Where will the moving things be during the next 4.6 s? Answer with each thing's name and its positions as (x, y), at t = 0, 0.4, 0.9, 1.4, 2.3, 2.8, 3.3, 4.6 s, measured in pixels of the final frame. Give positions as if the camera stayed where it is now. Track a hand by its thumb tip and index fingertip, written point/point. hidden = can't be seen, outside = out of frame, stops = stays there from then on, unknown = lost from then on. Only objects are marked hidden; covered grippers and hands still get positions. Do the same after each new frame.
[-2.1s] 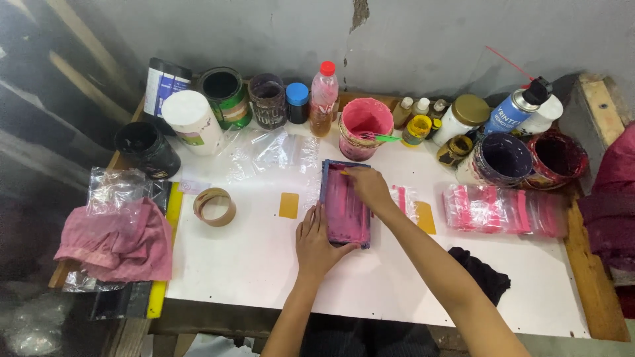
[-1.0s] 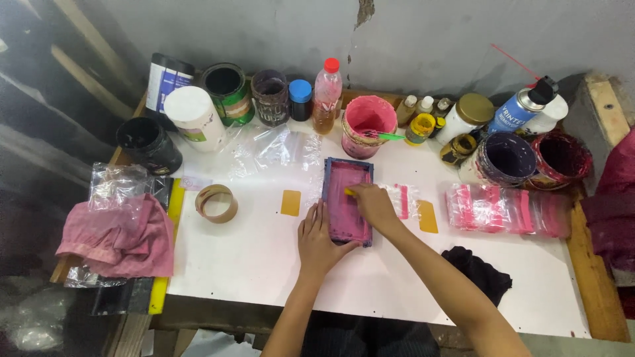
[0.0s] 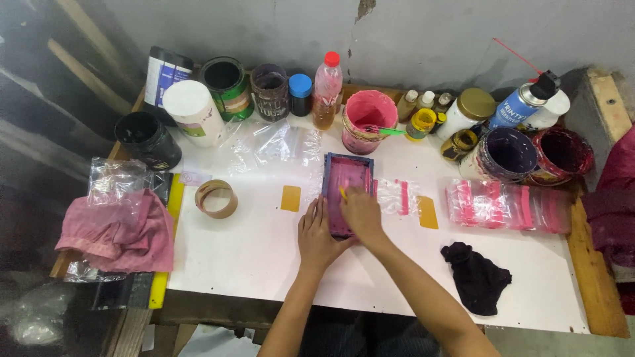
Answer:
small blue screen-printing frame with pink ink: (347, 195) (348, 197) (348, 198) (349, 196) (355, 196) (351, 196) (353, 194) (318, 192)
small yellow squeegee: (343, 194) (350, 189) (348, 170) (350, 204) (404, 222) stops
clear plastic strip with pink stripes: (394, 196) (394, 196) (394, 196) (394, 196) (394, 196) (403, 195) (402, 195) (379, 196)
left hand: (360, 239)/(325, 199) (360, 239)/(326, 199) (362, 239)/(326, 200) (360, 237)/(327, 199) (348, 247)/(335, 201) (335, 208)/(324, 199) (330, 205)/(325, 198) (294, 201)/(290, 195)
right hand: (342, 201)/(346, 200) (347, 193)/(353, 196) (351, 171)/(349, 168) (353, 210)/(343, 205) (373, 231)/(368, 212) (414, 215)/(420, 204) (414, 217)/(419, 206) (421, 213)/(426, 209)

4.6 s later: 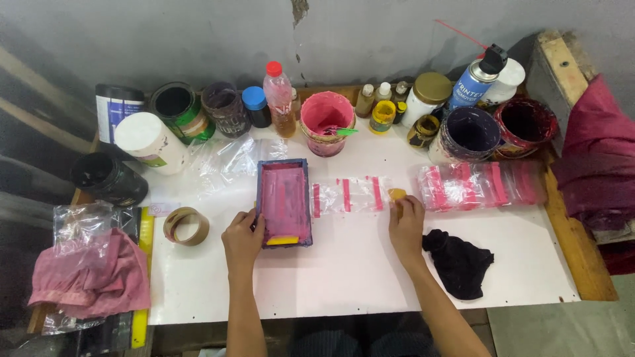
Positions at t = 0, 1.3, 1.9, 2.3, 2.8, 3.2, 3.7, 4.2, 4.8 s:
small blue screen-printing frame with pink ink: (284, 202) (308, 199) (308, 200) (308, 200) (304, 199) stops
small yellow squeegee: (283, 240) (283, 240) (283, 240) (283, 240) (282, 239) (250, 228) (249, 208) (251, 191) (240, 224)
clear plastic strip with pink stripes: (347, 195) (365, 197) stops
left hand: (261, 216)/(256, 210) (285, 211)/(281, 205) (287, 212)/(281, 206) (286, 212)/(271, 205) (316, 247)/(277, 205) (315, 240)/(276, 206) stops
right hand: (392, 206)/(397, 201) (411, 209)/(407, 193) (412, 210)/(408, 193) (413, 209)/(409, 193) (309, 242)/(306, 228) (305, 233)/(303, 230) (308, 208)/(307, 206) (307, 192)/(300, 186) (306, 222)/(303, 221)

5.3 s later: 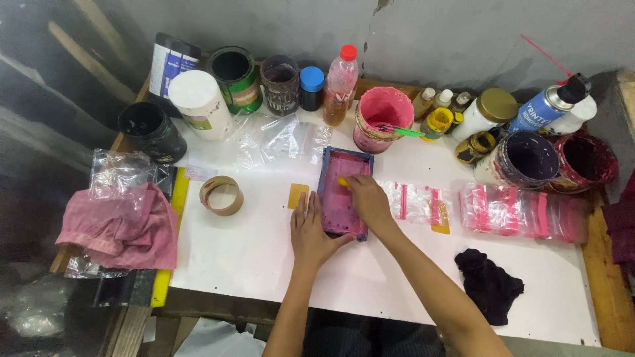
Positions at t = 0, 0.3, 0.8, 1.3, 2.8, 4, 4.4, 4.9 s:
small yellow squeegee: (343, 181) (337, 213) (349, 166) (341, 199) (334, 173) (333, 180) (331, 214) (348, 165)
right hand: (349, 187)/(345, 179) (344, 220)/(337, 212) (355, 169)/(350, 168) (348, 209)/(348, 203) (339, 183)/(342, 188) (341, 188)/(332, 178) (337, 222)/(329, 219) (353, 168)/(348, 164)

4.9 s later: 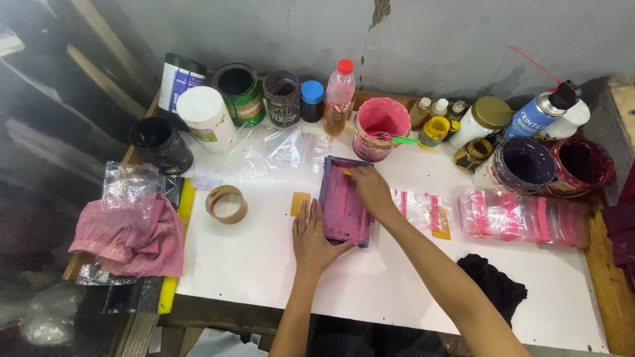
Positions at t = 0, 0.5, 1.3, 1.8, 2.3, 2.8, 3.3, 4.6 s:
small yellow squeegee: (348, 173) (338, 227) (345, 212) (346, 205) (331, 199) (336, 184) (343, 176) (331, 213)
right hand: (353, 176)/(348, 172) (349, 233)/(339, 227) (354, 223)/(348, 212) (344, 212)/(344, 212) (333, 205)/(336, 202) (336, 192)/(339, 195) (343, 181)/(347, 183) (338, 216)/(331, 214)

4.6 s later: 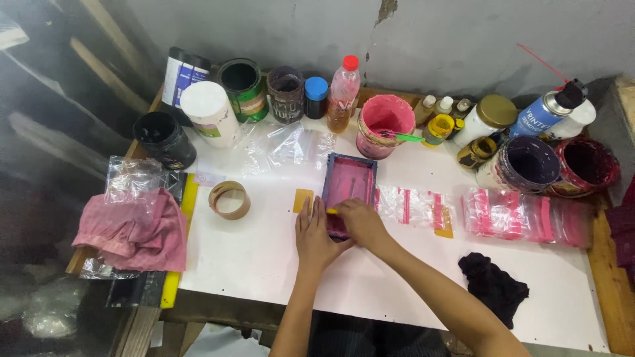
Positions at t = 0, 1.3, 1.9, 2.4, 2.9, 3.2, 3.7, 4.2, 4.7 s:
small yellow squeegee: (334, 210) (350, 215) (350, 202) (341, 227) (350, 211) (349, 174) (342, 222) (343, 171) (339, 216)
right hand: (341, 213)/(334, 212) (357, 219)/(349, 216) (359, 209)/(350, 202) (348, 233)/(346, 237) (353, 218)/(349, 213) (350, 176)/(345, 171) (350, 227)/(340, 223) (350, 173)/(339, 168) (350, 219)/(338, 217)

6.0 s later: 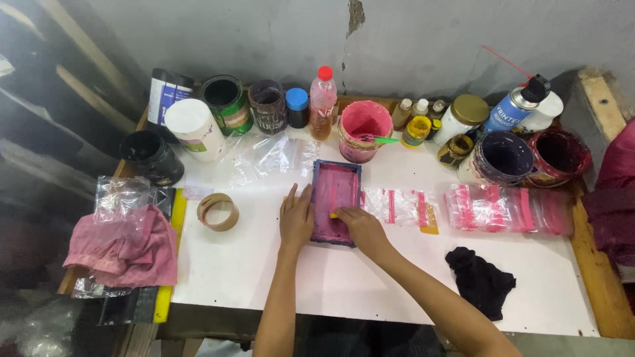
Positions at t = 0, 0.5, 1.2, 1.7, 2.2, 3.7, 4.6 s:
small yellow squeegee: (334, 215) (334, 198) (334, 198) (343, 189) (333, 179) (324, 229) (329, 233)
left hand: (310, 204)/(312, 186) (309, 207)/(318, 189) (311, 206)/(318, 190) (309, 206)/(318, 190) (309, 205)/(317, 190) (309, 206)/(316, 189) (323, 211)/(310, 198)
right hand: (345, 219)/(335, 213) (335, 207)/(331, 205) (341, 204)/(340, 200) (338, 195)/(347, 198) (328, 178)/(337, 186) (331, 233)/(327, 233) (423, 228)/(438, 214)

